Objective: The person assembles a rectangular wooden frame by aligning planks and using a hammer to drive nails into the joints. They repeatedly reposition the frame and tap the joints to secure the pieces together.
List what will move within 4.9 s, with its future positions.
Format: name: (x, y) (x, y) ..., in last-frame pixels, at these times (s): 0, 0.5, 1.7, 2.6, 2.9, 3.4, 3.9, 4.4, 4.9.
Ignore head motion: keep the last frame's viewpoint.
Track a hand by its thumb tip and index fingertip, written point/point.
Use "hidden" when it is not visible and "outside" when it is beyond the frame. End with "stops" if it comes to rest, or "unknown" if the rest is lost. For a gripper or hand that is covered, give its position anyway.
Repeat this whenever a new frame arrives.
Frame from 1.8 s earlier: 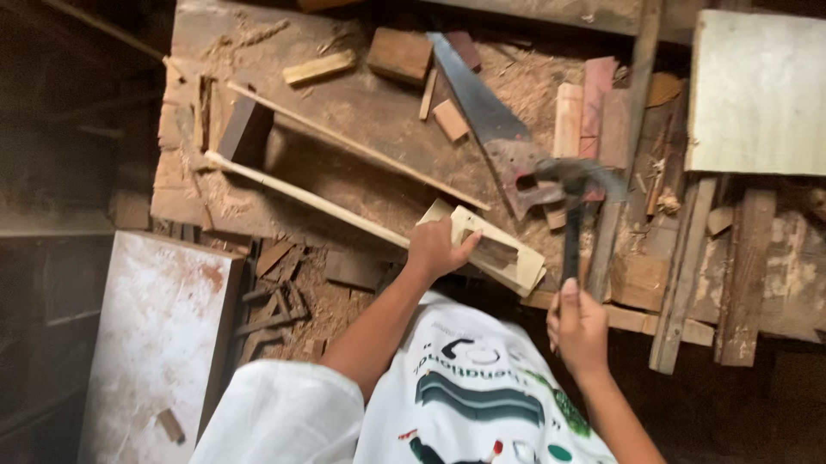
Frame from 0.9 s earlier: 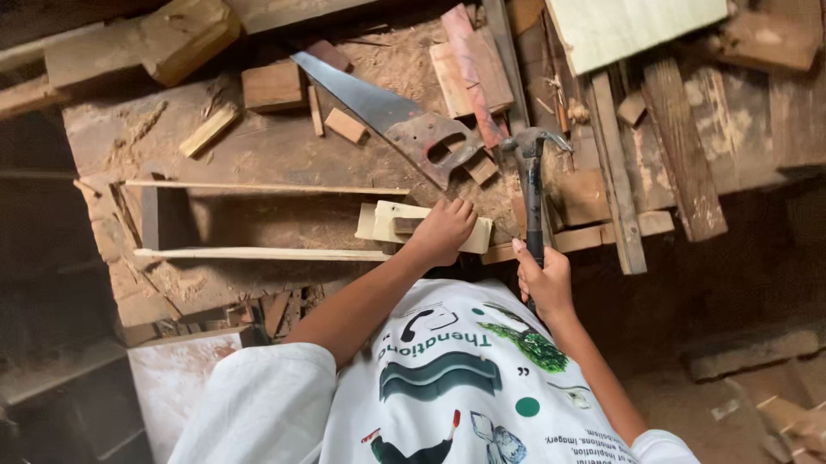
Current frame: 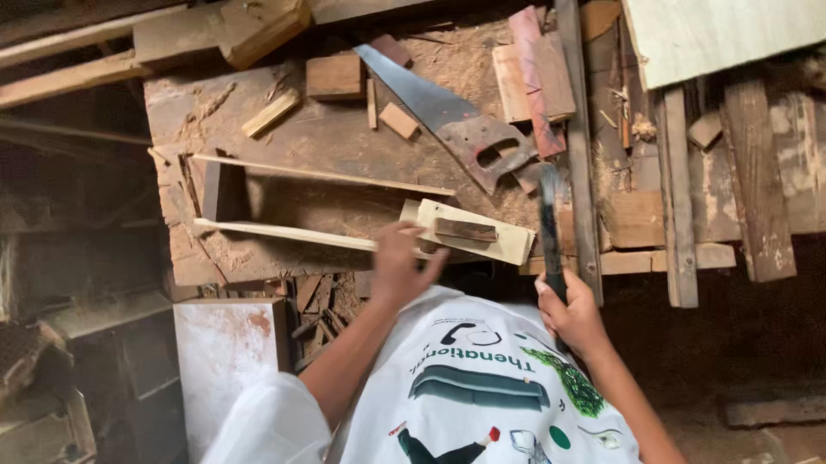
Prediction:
claw hammer with black handle: (551, 238) (487, 243) (439, 259) (533, 233) (517, 235) (489, 237) (466, 243) (467, 252) (439, 244)
long rectangular wooden frame: (325, 210) (313, 209) (312, 184) (334, 173) (326, 182) stops
small pale slotted wood piece: (474, 232) (474, 232) (474, 232) (484, 219) (468, 223) (475, 221) (475, 214) (473, 219) (479, 226)
left hand: (444, 252)/(423, 232) (414, 260)/(382, 236) (405, 247)/(381, 222) (452, 219)/(450, 227) (437, 199)/(440, 203) (437, 190)/(441, 193) (438, 197)/(445, 206) stops
right hand: (539, 288)/(540, 295) (492, 283)/(492, 308) (441, 300)/(448, 329) (496, 252)/(508, 270) (495, 252)/(498, 266) (474, 265)/(480, 284) (460, 282)/(458, 300) (451, 293)/(455, 314) (444, 277)/(453, 307)

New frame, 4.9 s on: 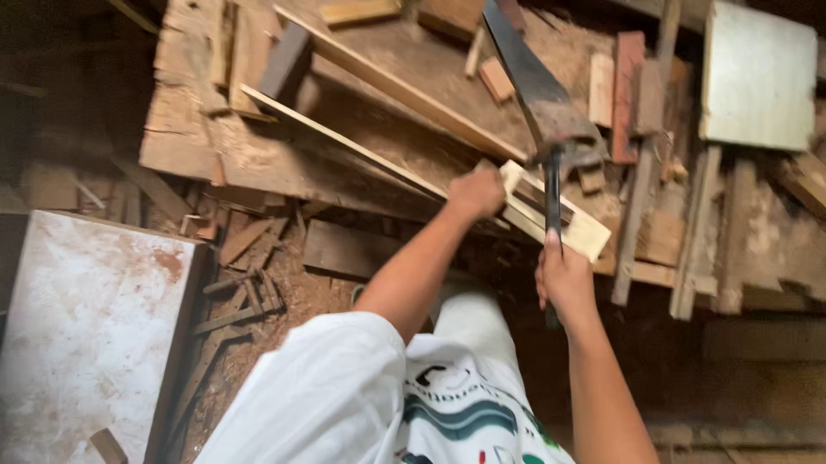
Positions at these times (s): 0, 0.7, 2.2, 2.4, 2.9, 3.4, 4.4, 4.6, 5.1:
claw hammer with black handle: (552, 204) (559, 220) (563, 201) (588, 201) (569, 202) (568, 205) (566, 212) (563, 209) (567, 205)
left hand: (503, 178)/(496, 190) (505, 181)/(497, 191) (505, 182)/(493, 197) (502, 183)/(490, 195) (504, 182)/(490, 196) (501, 184)/(488, 197) (499, 185)/(488, 196) (500, 187)/(489, 197) (495, 194)/(487, 200)
right hand: (550, 235)/(542, 268) (554, 242)/(538, 267) (547, 236)/(534, 271) (574, 235)/(555, 260) (563, 237)/(546, 265) (561, 238)/(548, 265) (561, 241)/(548, 268) (544, 244)/(543, 268) (565, 239)/(551, 269)

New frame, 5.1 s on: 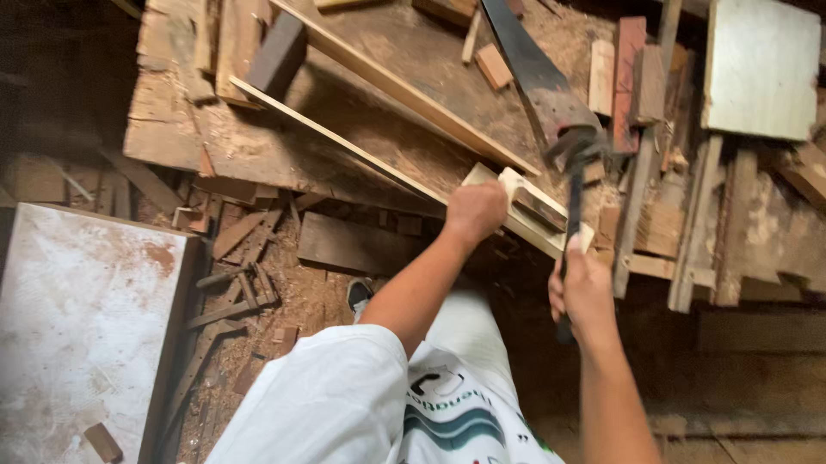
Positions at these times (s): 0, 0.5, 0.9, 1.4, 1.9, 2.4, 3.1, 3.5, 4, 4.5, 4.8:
claw hammer with black handle: (573, 210) (564, 214) (562, 233) (611, 208) (617, 202) (552, 231) (613, 234) (616, 247) (588, 192) (573, 171) (561, 166)
long rectangular wooden frame: (385, 122) (384, 124) (386, 125) (383, 122) (385, 120) (387, 123) (382, 122) (397, 127) (417, 157) (418, 160) (410, 161)
small pale slotted wood piece: (543, 209) (545, 214) (544, 217) (542, 213) (542, 211) (541, 220) (533, 218) (544, 220) (536, 236) (535, 245) (530, 245)
left hand: (497, 193)/(489, 200) (504, 188)/(491, 202) (503, 187)/(491, 201) (502, 192)/(491, 201) (501, 190)/(489, 202) (499, 189)/(488, 201) (493, 188)/(482, 195) (509, 202)/(490, 177) (533, 259)/(568, 236) (524, 262)/(546, 240) (516, 273)/(541, 244)
right hand: (569, 244)/(554, 275) (562, 248)/(548, 280) (559, 248)/(555, 287) (604, 240)/(575, 269) (592, 242)/(566, 266) (552, 249)/(543, 286) (610, 265)/(574, 289) (599, 273)/(583, 292) (588, 222)/(589, 229) (586, 201)/(588, 203) (569, 192)/(580, 175)

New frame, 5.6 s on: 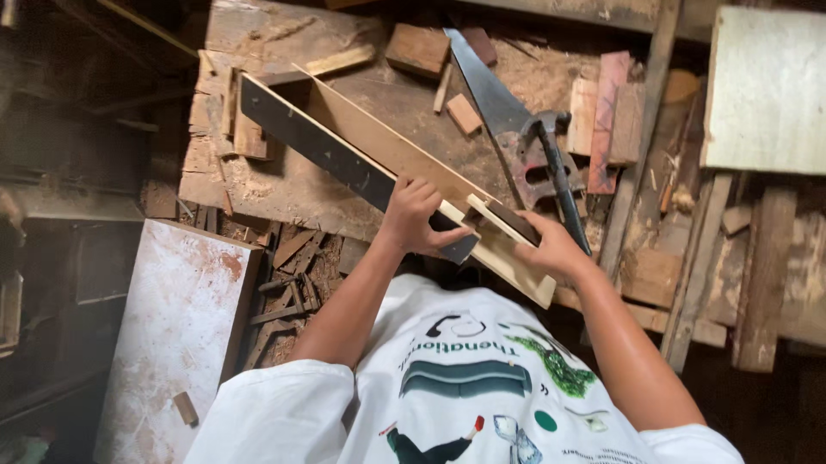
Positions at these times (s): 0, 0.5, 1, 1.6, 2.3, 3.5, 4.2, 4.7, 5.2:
claw hammer with black handle: (558, 174) (558, 174) (558, 174) (558, 174) (558, 174) (558, 174) (552, 160) (618, 191) (514, 248)
long rectangular wooden frame: (374, 168) (373, 155) (374, 146) (380, 141) (388, 139) (366, 159) (358, 169) (348, 181) (335, 201)
small pale slotted wood piece: (506, 223) (497, 230) (528, 212) (493, 221) (498, 224) (495, 181) stops
left hand: (466, 229)/(433, 212) (442, 206)/(435, 207) (443, 205)/(439, 202) (452, 192)/(443, 196) (453, 187)/(443, 192) (416, 217)/(405, 188) (403, 223)/(408, 227) (415, 210)/(418, 222) (433, 269)/(436, 194)
right hand: (516, 251)/(510, 219) (509, 259)/(504, 225) (536, 248)/(538, 205) (512, 254)/(510, 212) (505, 251)/(502, 219) (496, 209)/(481, 189) (560, 208)/(576, 199) (603, 239)/(596, 268) (512, 294)/(511, 314)

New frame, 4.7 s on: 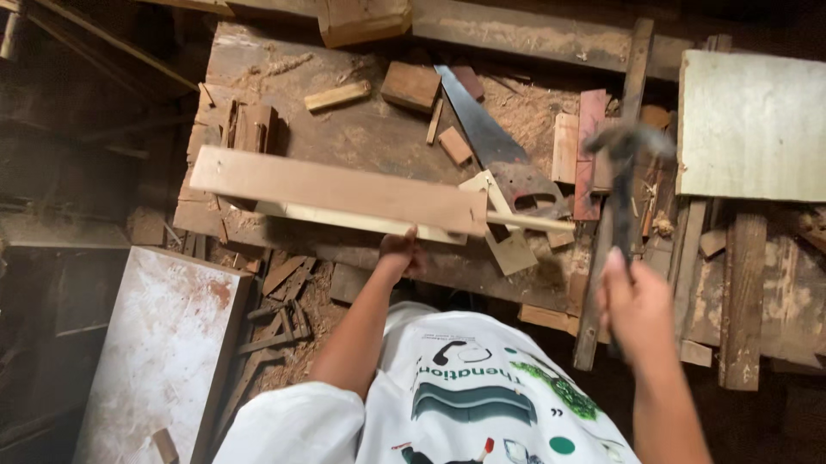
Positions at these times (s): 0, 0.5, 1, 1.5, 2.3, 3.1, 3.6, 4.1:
claw hammer with black handle: (622, 213) (518, 267) (499, 267) (496, 267) (487, 271) (524, 267) (559, 240) (563, 243)
long rectangular wooden frame: (348, 197) (342, 224) (342, 208) (335, 209) (342, 207) (342, 206) (351, 185) (343, 179)
left hand: (416, 225)/(419, 237) (440, 289)/(442, 216) (443, 250)/(425, 181) (443, 244)/(424, 178) (433, 243)/(428, 182) (430, 239)/(425, 188) (430, 182)/(430, 154) (428, 229)/(462, 159)
right hand: (609, 260)/(602, 287) (520, 314)/(519, 333) (500, 310)/(505, 330) (498, 306)/(500, 332) (491, 310)/(497, 324) (500, 314)/(502, 326) (550, 289)/(533, 307) (548, 280)/(537, 298)

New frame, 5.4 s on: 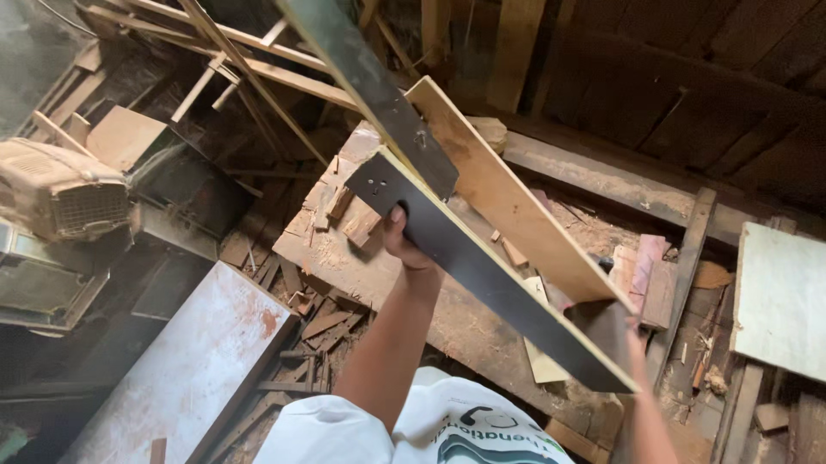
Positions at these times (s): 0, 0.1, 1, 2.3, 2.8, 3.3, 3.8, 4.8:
claw hammer with black handle: hidden hidden (592, 311) (592, 311) (600, 315) (622, 296) (619, 321) (396, 281)
long rectangular wooden frame: (503, 238) (498, 250) (502, 333) (513, 333) (498, 322) (496, 315) (492, 325) (483, 316)
left hand: (394, 211)/(407, 194) (390, 224)/(403, 204) (398, 276)/(393, 275) (415, 287)/(420, 241) (399, 304)/(435, 233) (399, 301)/(426, 238) (391, 316)/(424, 250) (375, 270)/(398, 242)
right hand: (627, 324)/(617, 316) (651, 326)/(623, 313) (603, 384)/(621, 405) (619, 384)/(621, 420) (602, 352)/(625, 348) (630, 338)/(648, 337) (685, 305)/(669, 310) (420, 319)/(430, 330)

